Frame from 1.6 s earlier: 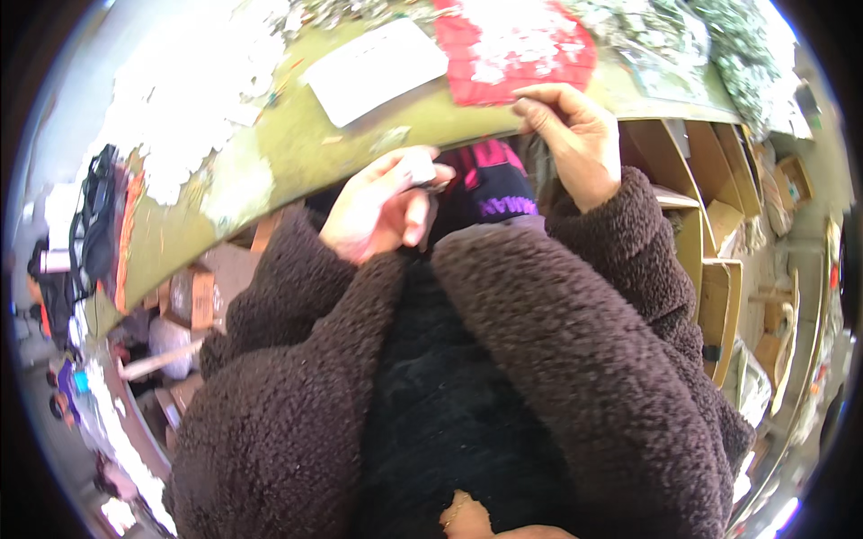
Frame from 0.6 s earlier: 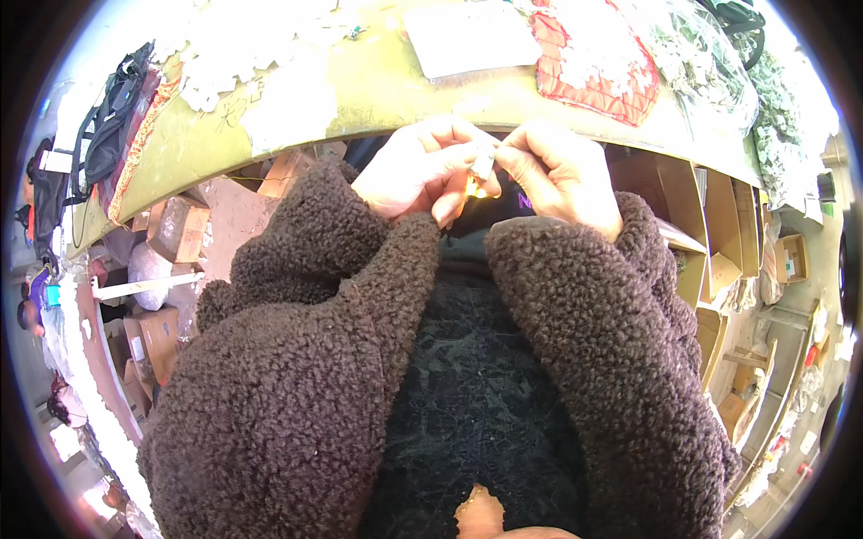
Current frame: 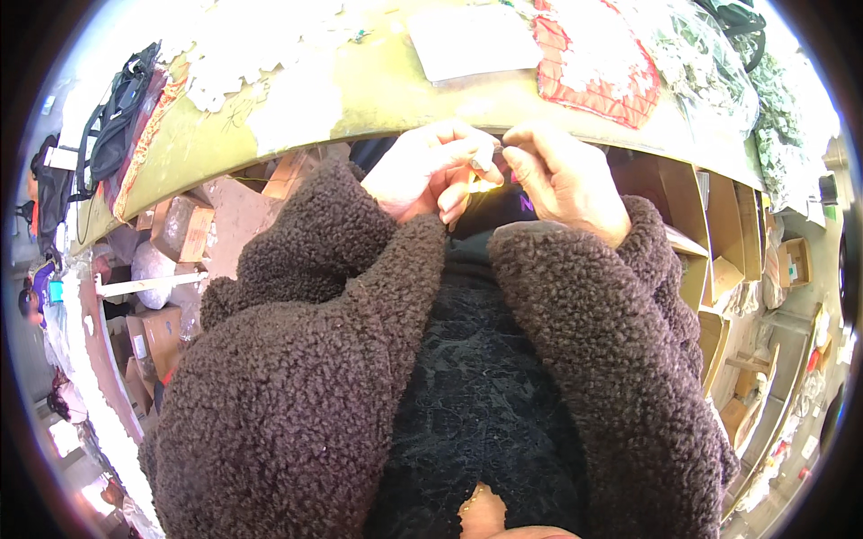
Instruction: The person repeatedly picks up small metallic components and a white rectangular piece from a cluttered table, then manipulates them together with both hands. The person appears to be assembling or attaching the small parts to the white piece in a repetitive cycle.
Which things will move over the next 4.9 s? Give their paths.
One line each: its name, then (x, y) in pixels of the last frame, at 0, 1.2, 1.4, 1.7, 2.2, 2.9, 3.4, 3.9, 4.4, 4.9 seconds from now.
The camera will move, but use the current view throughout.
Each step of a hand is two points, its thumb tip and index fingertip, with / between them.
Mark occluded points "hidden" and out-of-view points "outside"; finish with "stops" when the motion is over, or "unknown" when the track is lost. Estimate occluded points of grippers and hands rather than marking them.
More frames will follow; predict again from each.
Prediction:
metal swivel clasp: hidden hidden hidden hidden outside (420, 91) (423, 115) (425, 112) (469, 124) (524, 101)
thin orange stick: hidden (406, 99) (406, 99) (406, 98) (402, 91) (384, 101) (371, 109) hidden hidden hidden
left hand: (476, 141)/(492, 148) (389, 80)/(396, 75) (389, 82)/(397, 78) (388, 80)/(396, 76) (385, 73)/(388, 57) (398, 94)/(415, 87) (399, 103)/(416, 90) (411, 109)/(412, 97) (412, 68)/(422, 65) (516, 74)/(511, 64)
right hand: (515, 155)/(515, 154) (556, 10)/(552, 1) (544, 15)/(552, 10) outside outside (464, 82)/(464, 80) (445, 107)/(439, 111) (436, 112)/(443, 102) (511, 101)/(508, 91) (541, 119)/(549, 106)

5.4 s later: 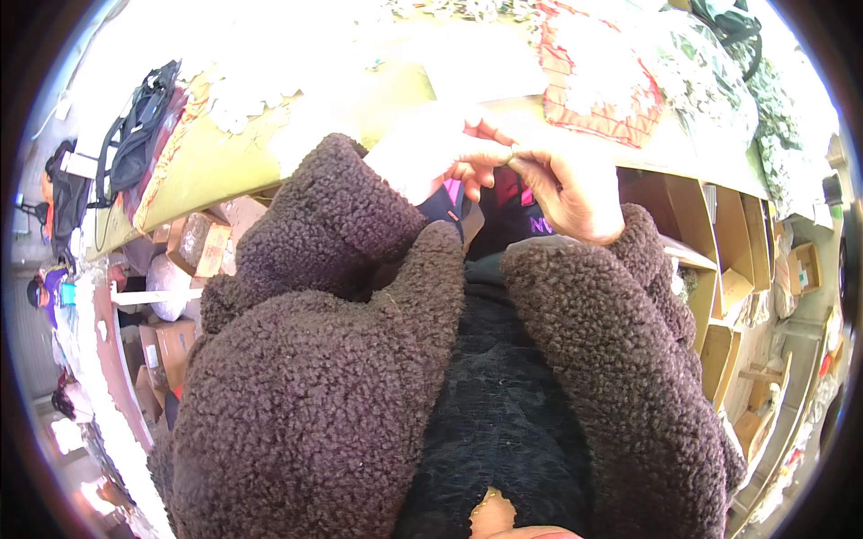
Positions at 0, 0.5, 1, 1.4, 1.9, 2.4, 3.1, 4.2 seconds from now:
metal swivel clasp: (521, 133) (493, 141) (467, 149) (473, 107) (452, 122) (463, 133) (444, 135) (446, 152)
left hand: (503, 152)/(508, 145) (474, 152)/(472, 151) (327, 74)/(336, 65) (371, 88)/(369, 85) (452, 133)/(465, 132) (451, 146)/(455, 130) (433, 135)/(447, 129) (427, 140)/(439, 152)
right hand: (516, 167)/(518, 146) (487, 175)/(466, 146) (483, 157)/(475, 145) (482, 112)/(483, 109) (468, 129)/(469, 121) (485, 140)/(471, 137) (458, 159)/(446, 139) (454, 157)/(459, 150)

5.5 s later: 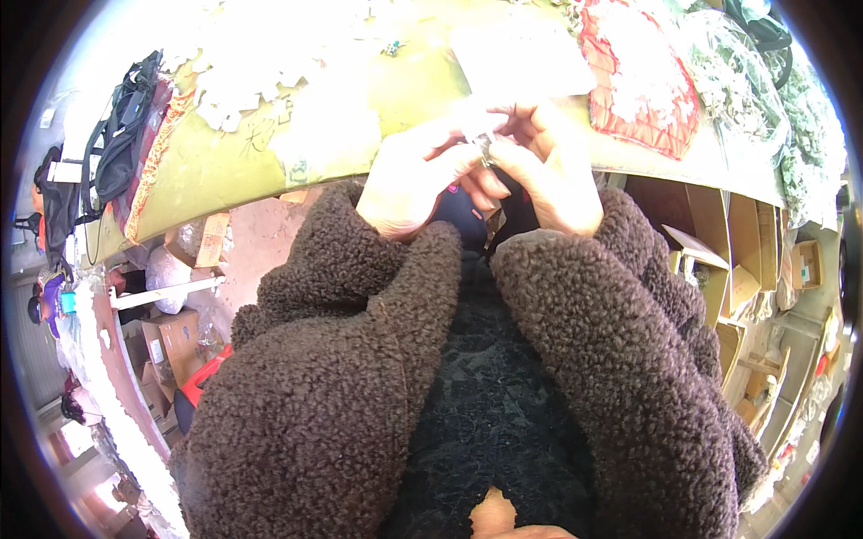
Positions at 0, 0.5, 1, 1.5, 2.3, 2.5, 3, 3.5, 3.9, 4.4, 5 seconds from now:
metal swivel clasp: (484, 147) (488, 150) (443, 92) (442, 96) (403, 89) (401, 95) (408, 101) (405, 102) (419, 98) (421, 98) (411, 99)
thin orange stick: hidden hidden (471, 117) (465, 117) (430, 122) (431, 127) (440, 133) (437, 133) (441, 131) (441, 130) (433, 132)
left hand: (477, 149)/(496, 122) (485, 153)/(506, 130) (423, 69)/(449, 63) (429, 87)/(454, 79) (388, 89)/(409, 79) (393, 90)/(415, 82) (399, 95)/(422, 90) stops
right hand: (493, 143)/(486, 118) (491, 152)/(485, 120) (562, 38)/(553, 26) (542, 50)/(543, 42) (424, 93)/(407, 68) (418, 90)/(406, 80) (417, 96)/(410, 92) (417, 99)/(393, 82) (426, 85)/(419, 67) (430, 87)/(424, 75) (419, 87)/(417, 71)

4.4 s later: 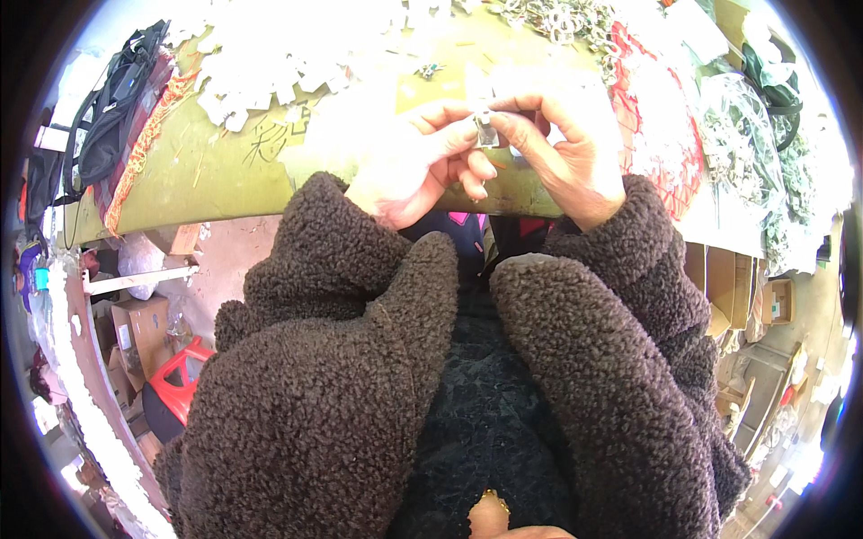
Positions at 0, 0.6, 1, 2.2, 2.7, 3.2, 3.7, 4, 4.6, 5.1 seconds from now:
metal swivel clasp: (485, 129) (477, 130) (478, 130) (480, 130) (477, 138) (467, 143) stops
thin orange stick: (499, 164) (490, 164) (491, 166) (489, 165) (491, 169) (483, 170) (484, 169) (478, 168) (482, 171) (486, 170)
left hand: (464, 121)/(489, 115) (460, 121)/(485, 116) (458, 121)/(482, 117) (462, 122)/(483, 118) (459, 128)/(481, 122) (454, 127)/(475, 123) stops
right hand: (501, 124)/(494, 108) (494, 123)/(489, 104) (492, 125)/(491, 106) (498, 123)/(494, 112) (490, 133)/(482, 116) (484, 147)/(477, 128) (487, 145)/(485, 130) (490, 140)/(485, 120) (480, 128)/(477, 109) (479, 134)/(479, 119)

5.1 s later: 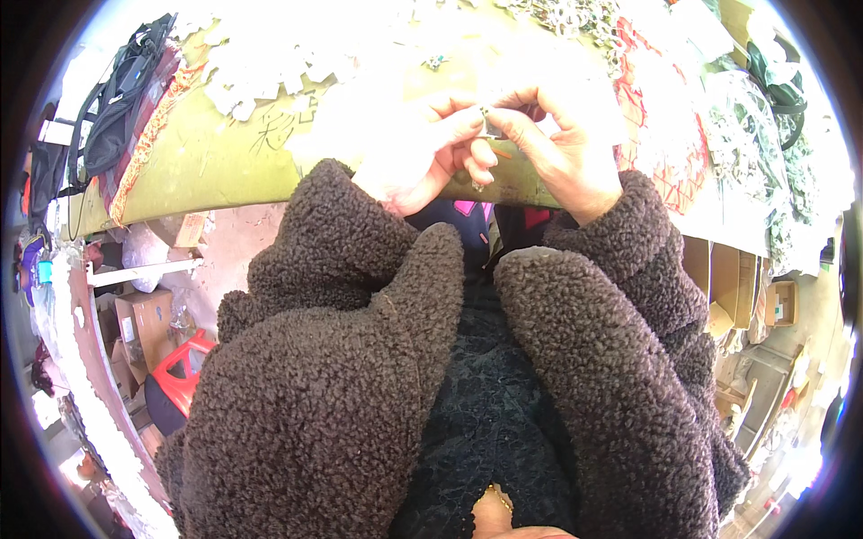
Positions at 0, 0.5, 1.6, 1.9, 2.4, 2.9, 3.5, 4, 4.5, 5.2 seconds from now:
metal swivel clasp: (488, 125) (485, 124) (490, 110) (484, 110) (492, 116) (496, 118) (501, 123) (514, 121) stops
thin orange stick: (503, 155) hidden (510, 145) (504, 143) (506, 147) (512, 147) (521, 147) stops
left hand: (470, 110)/(488, 108) (472, 104)/(491, 105) (474, 98)/(492, 94) (476, 99)/(493, 94) (479, 102)/(498, 102) (484, 104)/(501, 103) (491, 106)/(509, 107) (500, 105)/(520, 104) (497, 100)/(507, 97) (494, 105)/(508, 99)
right hand: (497, 120)/(497, 107) (494, 145)/(482, 115) (546, 113)/(543, 96) (553, 103)/(551, 88) (507, 128)/(501, 101) (517, 117)/(514, 104) (517, 124)/(516, 109) (564, 111)/(558, 97) (573, 111)/(576, 103) (571, 115)/(574, 104)

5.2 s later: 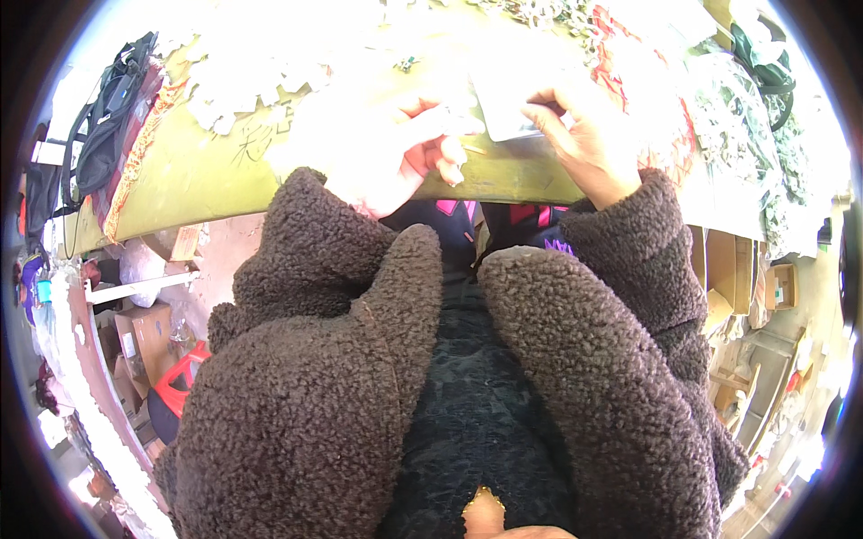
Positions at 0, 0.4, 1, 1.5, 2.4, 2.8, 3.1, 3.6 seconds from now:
metal swivel clasp: (458, 127) (451, 126) (437, 128) (451, 115) (438, 116) (449, 116) (446, 123) (444, 113)
left hand: (440, 111)/(457, 104) (438, 112)/(460, 111) (426, 110)/(446, 108) (428, 102)/(440, 103) (426, 107)/(445, 103) (429, 105)/(452, 100) (431, 108)/(454, 103) (422, 100)/(446, 97)
right hand: (528, 113)/(531, 101) (460, 121)/(461, 104) (449, 144)/(437, 114) (533, 84)/(534, 71) (465, 114)/(463, 95) (468, 113)/(469, 97) (462, 116)/(460, 102) (452, 103)/(451, 91)

